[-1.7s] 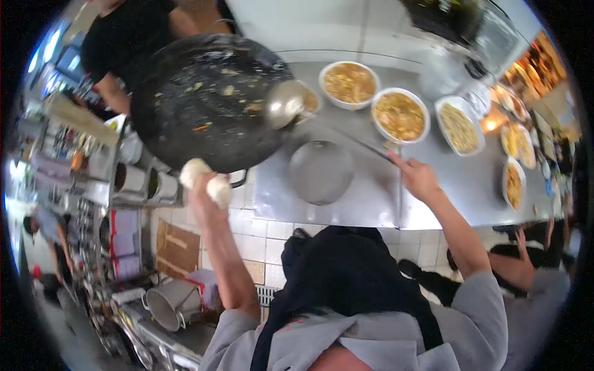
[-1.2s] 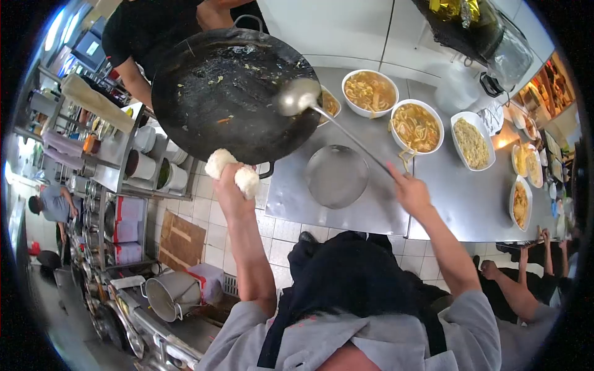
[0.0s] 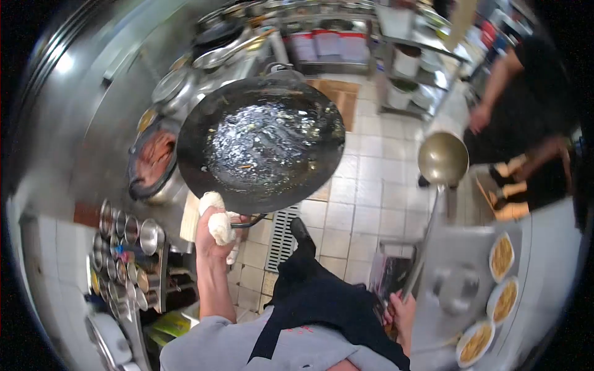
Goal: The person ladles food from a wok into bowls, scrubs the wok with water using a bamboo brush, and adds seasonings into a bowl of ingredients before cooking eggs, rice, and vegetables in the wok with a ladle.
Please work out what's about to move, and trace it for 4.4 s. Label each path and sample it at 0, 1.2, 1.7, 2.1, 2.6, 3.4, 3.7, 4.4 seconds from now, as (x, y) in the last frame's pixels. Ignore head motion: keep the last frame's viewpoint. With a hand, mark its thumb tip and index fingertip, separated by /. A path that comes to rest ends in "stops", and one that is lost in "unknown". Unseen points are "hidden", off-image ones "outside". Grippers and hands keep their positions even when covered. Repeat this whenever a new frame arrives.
black wok: (261, 144) (155, 154) stops
long steel ladle with wooden handle: (432, 213) (148, 106) (170, 77) (161, 76) (167, 114) (167, 130) (167, 136) (167, 136)
white cloth: (216, 218) (170, 169) (198, 159) stops
perforated steel skimmer: hidden (175, 88) (175, 88) (175, 88) hidden hidden (199, 101) (188, 73)
shallow empty steel bowl: (457, 289) hidden hidden hidden hidden hidden hidden (163, 75)
left hand: (219, 206)/(225, 203) (160, 157)/(163, 161) (203, 148)/(190, 151) (211, 144)/(197, 151) (231, 204)/(231, 210) (439, 301)/(440, 295) (404, 304)/(409, 304) (168, 78)/(166, 82)
right hand: (392, 295)/(398, 298) (156, 110)/(157, 111) (179, 82)/(180, 82) (177, 67)/(172, 72) (190, 92)/(189, 95) (213, 87)/(211, 86) (224, 90)/(224, 80) (209, 70)/(209, 71)

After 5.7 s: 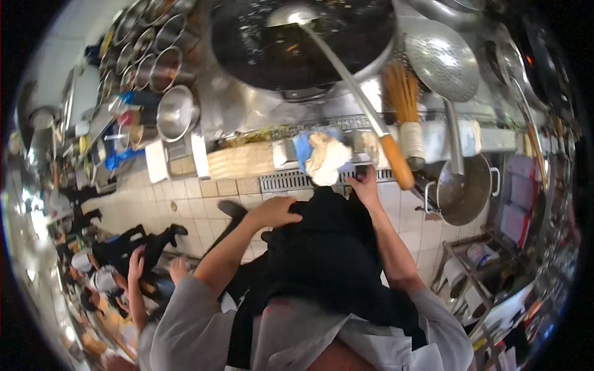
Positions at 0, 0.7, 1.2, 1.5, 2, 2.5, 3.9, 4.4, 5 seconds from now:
black wok: (302, 39) (302, 39) (302, 39) (302, 39) (302, 39) (302, 39) (298, 21) stops
long steel ladle with wooden handle: (345, 79) (345, 79) (388, 28) (471, 3) outside (486, 13) (468, 63) (295, 99) (264, 108)
left hand: (300, 221)/(296, 200) (308, 207)/(306, 200) (281, 220)/(278, 219) (282, 245)/(279, 243) (289, 229)/(286, 227) (330, 111)/(319, 97) (311, 95)/(309, 95) (306, 141)/(317, 143) (253, 151)/(263, 155)
right hand: (349, 176)/(362, 164) (342, 230)/(340, 199) (404, 136)/(413, 108) (461, 16)/(462, 17) (461, 5)/(463, 6) (527, 75)/(505, 49) (521, 149)/(490, 115) (348, 163)/(335, 162) (372, 162)/(372, 154)

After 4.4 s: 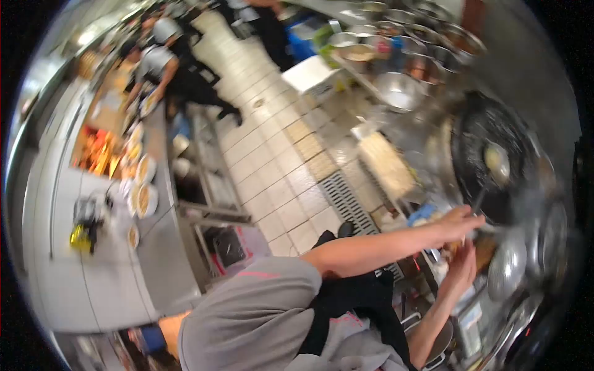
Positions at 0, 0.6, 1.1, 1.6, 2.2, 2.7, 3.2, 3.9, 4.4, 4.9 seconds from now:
long steel ladle with wooden handle: (481, 198) (468, 180) (466, 173) (469, 176) (472, 172) (475, 186) (485, 189) (474, 185) (469, 196) (466, 192)
bamboo wok brush: (483, 255) (483, 255) (483, 255) (477, 269) (500, 164) (510, 176) (508, 164) (492, 162) (503, 161) (533, 179)
left hand: (481, 219)/(474, 224) (460, 189)/(456, 196) (453, 178)/(451, 187) (451, 187)/(448, 193) (464, 186)/(460, 192) (465, 193)/(471, 202) (473, 193)/(481, 204) (466, 192)/(469, 202) (469, 192)/(467, 202) (450, 218)/(446, 219)
right hand: (473, 246)/(466, 239) (411, 264)/(416, 261) (396, 267)/(403, 263) (469, 297)/(471, 290) (510, 195)/(512, 183) (519, 202)/(524, 192) (515, 195)/(517, 189) (508, 185)/(511, 173) (510, 180)/(515, 174) (531, 211)/(536, 205)

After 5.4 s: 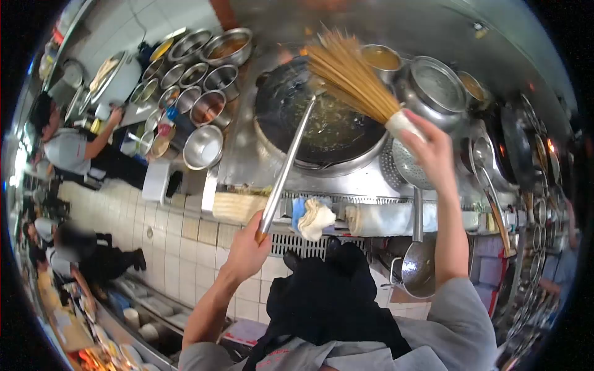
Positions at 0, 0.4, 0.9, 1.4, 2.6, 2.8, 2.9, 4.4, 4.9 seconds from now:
long steel ladle with wooden handle: (292, 153) (311, 145) (358, 173) (376, 170) outside outside outside outside (105, 366)
bamboo wok brush: (364, 85) (431, 158) (413, 180) hidden hidden hidden hidden hidden hidden
left hand: (267, 236)/(264, 213) (288, 244)/(284, 220) (358, 255)/(359, 235) (350, 257)/(352, 257) outside (321, 345)/(324, 347) (321, 342)/(326, 343) (283, 340)/(288, 339) (281, 338)/(286, 338)
right hand: (409, 130)/(411, 112) (439, 185)/(442, 179) (392, 220)/(386, 206) (354, 208)/(353, 199) outside/(150, 369) (147, 367)/(147, 364) (146, 366)/(146, 363) (123, 362)/(126, 370) (104, 356)/(108, 364)

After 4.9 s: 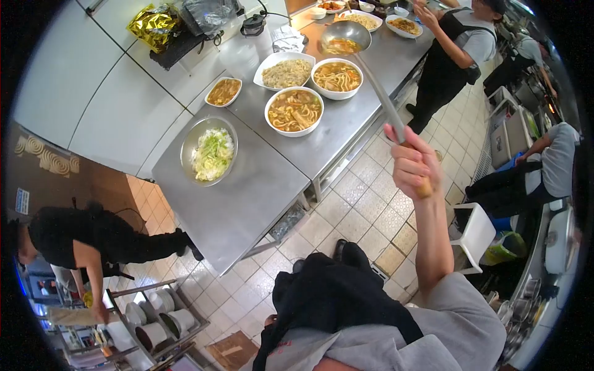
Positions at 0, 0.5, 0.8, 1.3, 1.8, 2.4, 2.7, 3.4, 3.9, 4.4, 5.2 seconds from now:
long steel ladle with wooden handle: (381, 95) (372, 100) (368, 114) (367, 114) (437, 272) hidden outside outside outside outside outside
left hand: (283, 315)/(279, 314) (288, 324)/(285, 323) (285, 323)/(282, 322) (279, 320)/(276, 318) (250, 302)/(249, 299) (311, 311)/(312, 307) (324, 349)/(326, 345) (333, 341)/(336, 336) outside outside outside
right hand: (410, 131)/(389, 127) (378, 143)/(379, 139) (380, 162)/(381, 155) (378, 160)/(373, 153) (412, 322)/(410, 306) outside outside outside outside outside outside

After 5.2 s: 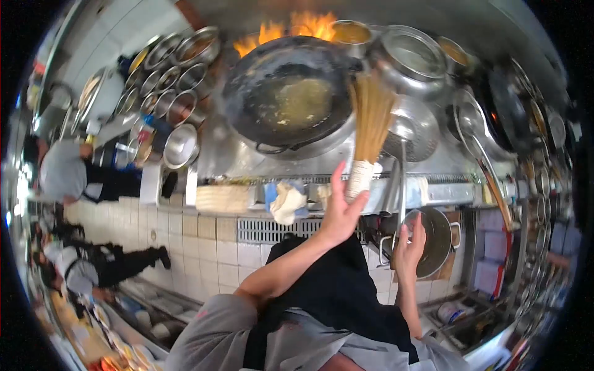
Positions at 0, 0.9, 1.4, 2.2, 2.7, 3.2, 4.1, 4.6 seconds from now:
long steel ladle with wooden handle: (403, 181) hidden hidden (346, 140) stops
white cloth: (287, 202) (287, 202) (287, 202) (288, 193) (263, 230) (226, 249) (223, 233) (223, 235)
bamboo wok brush: (368, 137) (266, 84) (270, 78) (297, 56) (282, 66) (258, 106) (368, 59) (341, 94)
left hand: (366, 193)/(344, 163) (233, 249)/(215, 235) (237, 243)/(221, 229) (285, 205)/(285, 184) (257, 225)/(258, 210) (217, 245)/(224, 232) (215, 227)/(223, 216) (215, 228)/(223, 220)
right hand: (405, 228)/(420, 213) (253, 103)/(257, 96) (262, 103)/(266, 91) (291, 74)/(296, 64) (274, 82)/(283, 71) (257, 125)/(260, 105) (356, 88)/(354, 69) (326, 88)/(327, 80)

